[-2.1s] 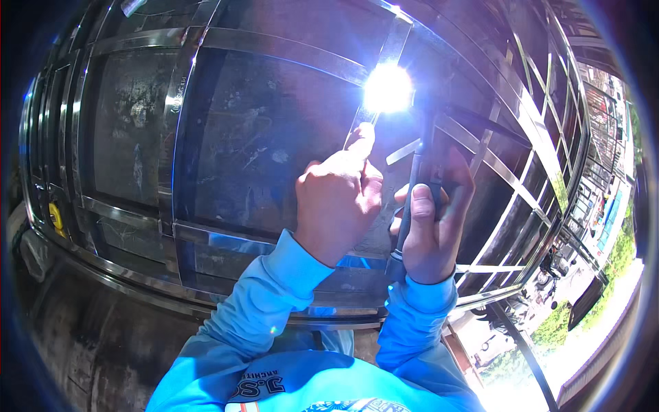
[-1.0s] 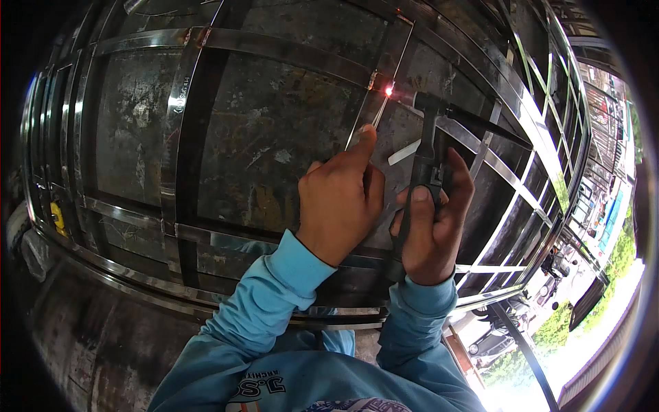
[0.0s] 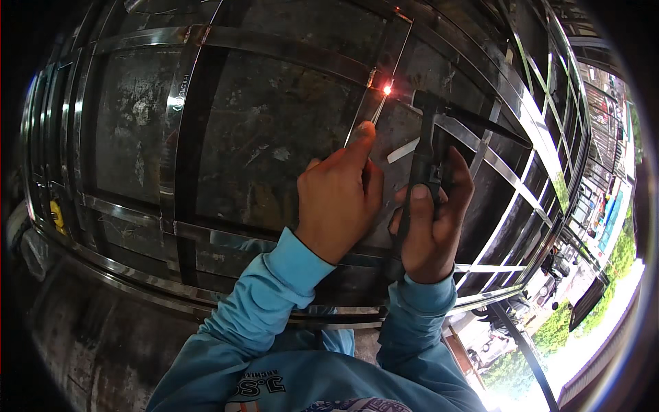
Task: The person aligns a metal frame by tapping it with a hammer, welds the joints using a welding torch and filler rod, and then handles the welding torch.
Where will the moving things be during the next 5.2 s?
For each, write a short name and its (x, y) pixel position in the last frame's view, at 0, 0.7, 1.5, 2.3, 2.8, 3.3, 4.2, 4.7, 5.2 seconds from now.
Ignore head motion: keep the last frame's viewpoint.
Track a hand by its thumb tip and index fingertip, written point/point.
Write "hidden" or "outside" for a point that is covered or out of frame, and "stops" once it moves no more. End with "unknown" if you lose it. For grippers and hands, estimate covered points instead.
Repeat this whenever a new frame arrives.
black TIG welding torch: (424, 159) (424, 159) (424, 158) (430, 170) (421, 157) (424, 159) (428, 174) (421, 160) (419, 156)
thin metal filler rod: (378, 111) (377, 110) (378, 109) (376, 109) (374, 109) (377, 110) (363, 121) (356, 127) (235, 157)
left hand: (367, 162)/(372, 129) (367, 161)/(371, 127) (366, 161)/(371, 128) (368, 163)/(373, 137) (366, 161)/(371, 131) (366, 161)/(369, 127) (366, 168)/(369, 137) (340, 173)/(348, 136) (230, 201)/(224, 164)
right hand: (422, 183)/(448, 154) (422, 184)/(448, 153) (421, 185)/(447, 153) (422, 186)/(447, 151) (419, 186)/(444, 153) (421, 187)/(446, 153) (422, 189)/(446, 154) (419, 187)/(446, 155) (424, 178)/(437, 145)

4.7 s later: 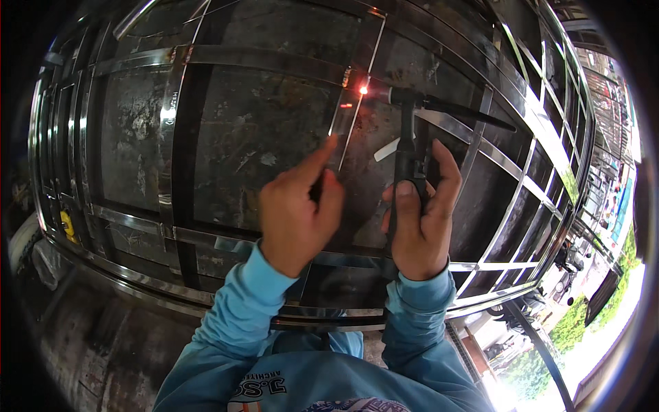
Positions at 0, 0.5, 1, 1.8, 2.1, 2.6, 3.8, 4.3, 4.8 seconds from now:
black TIG welding torch: (407, 157) (406, 153) (430, 153) (475, 341) (455, 391) (471, 382) (459, 367) (423, 367) (358, 402)
thin metal filler rod: (338, 129) (224, 165) (248, 106) outside hidden hidden hidden hidden hidden
left hand: (326, 176)/(331, 138) (222, 207)/(213, 172) (233, 157)/(231, 125) outside unknown
right hand: (406, 184)/(433, 150) (412, 175)/(425, 141) (434, 178)/(448, 144) (456, 358)/(499, 327) (443, 405)/(474, 385) (457, 392)/(490, 377) (450, 375)/(474, 365) (412, 373)/(443, 366) (351, 406)/(382, 402)

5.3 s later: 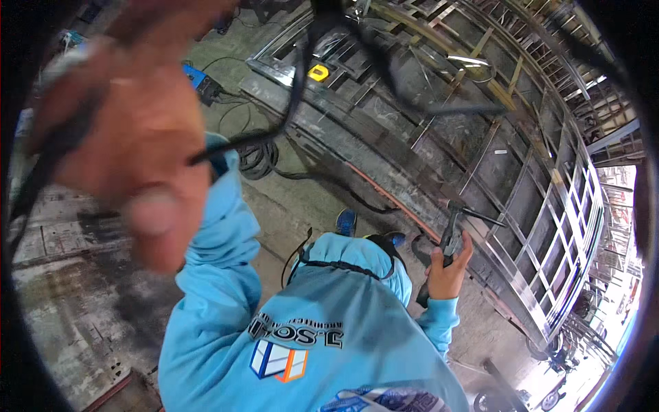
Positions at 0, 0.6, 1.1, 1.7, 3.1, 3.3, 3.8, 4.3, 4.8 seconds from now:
black TIG welding torch: (450, 235) (448, 226) (452, 234) (484, 255) hidden (485, 285) (472, 276) (466, 268) (477, 265)
black-framed safety glasses: (329, 36) (410, 151) (465, 187) (551, 287) hidden hidden hidden hidden hidden
left hand: (215, 270)/(152, 158) (287, 267)/(296, 124) (336, 273)/(395, 151) (469, 372)/(558, 327) unknown
right hand: (440, 248)/(465, 232) (436, 241)/(459, 227) (437, 251)/(466, 235) (473, 266)/(495, 250) (479, 292)/(498, 287) (472, 294)/(497, 287) (456, 288)/(484, 283) (453, 278)/(482, 270) (467, 278)/(489, 265)

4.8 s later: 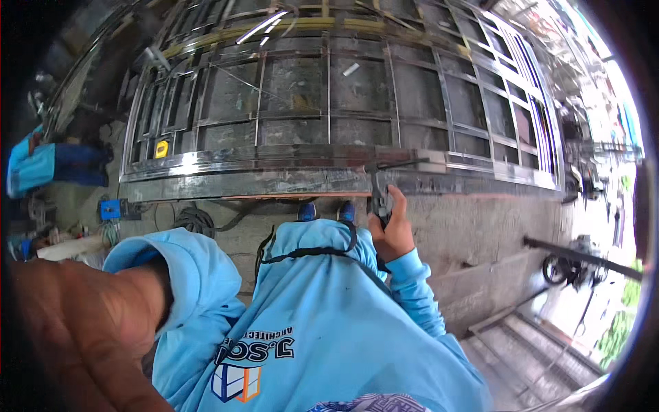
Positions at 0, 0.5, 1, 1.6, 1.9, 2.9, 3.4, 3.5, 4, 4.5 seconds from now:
black TIG welding torch: (378, 196) (380, 181) (366, 180) (458, 246) (507, 337) (609, 154) (516, 49) (509, 45) (496, 63) (512, 95)
thin metal filler rod: hidden hidden hidden hidden hidden (417, 116) (411, 86) (404, 76) hidden hidden
right hand: (376, 217)/(394, 186) (383, 199)/(389, 169) (367, 197)/(374, 165) (449, 256)/(473, 243) (506, 331)/(517, 339) (605, 162)/(620, 153) (516, 55)/(522, 42) (508, 52)/(512, 36) (497, 70)/(502, 53) (511, 101)/(518, 84)

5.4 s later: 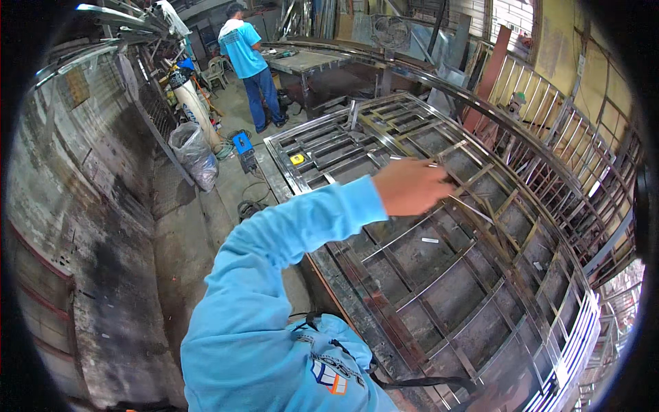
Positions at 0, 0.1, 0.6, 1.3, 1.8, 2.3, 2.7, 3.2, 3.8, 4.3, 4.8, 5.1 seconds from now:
black TIG welding torch: (417, 315) (405, 311) (344, 289) (267, 227) (332, 228) (371, 319) (384, 265) (384, 261) stops
thin metal filler rod: (468, 206) (427, 187) (279, 247) (224, 218) (290, 233) (362, 248) (367, 249) (369, 252) stops
left hand: (433, 200)/(441, 194) (390, 191)/(403, 181) (262, 270)/(267, 260) (218, 235)/(222, 228) (265, 238)/(273, 230) (341, 257)/(353, 248) (350, 258)/(363, 248) (349, 261)/(359, 252) stops
right hand: (494, 382)/(514, 384) (490, 369)/(511, 368) (344, 304)/(359, 275) (261, 241)/(278, 217) (323, 241)/(346, 223) (358, 320)/(384, 322) (376, 267)/(399, 266) (375, 263)/(397, 264) (369, 263)/(392, 264) stops

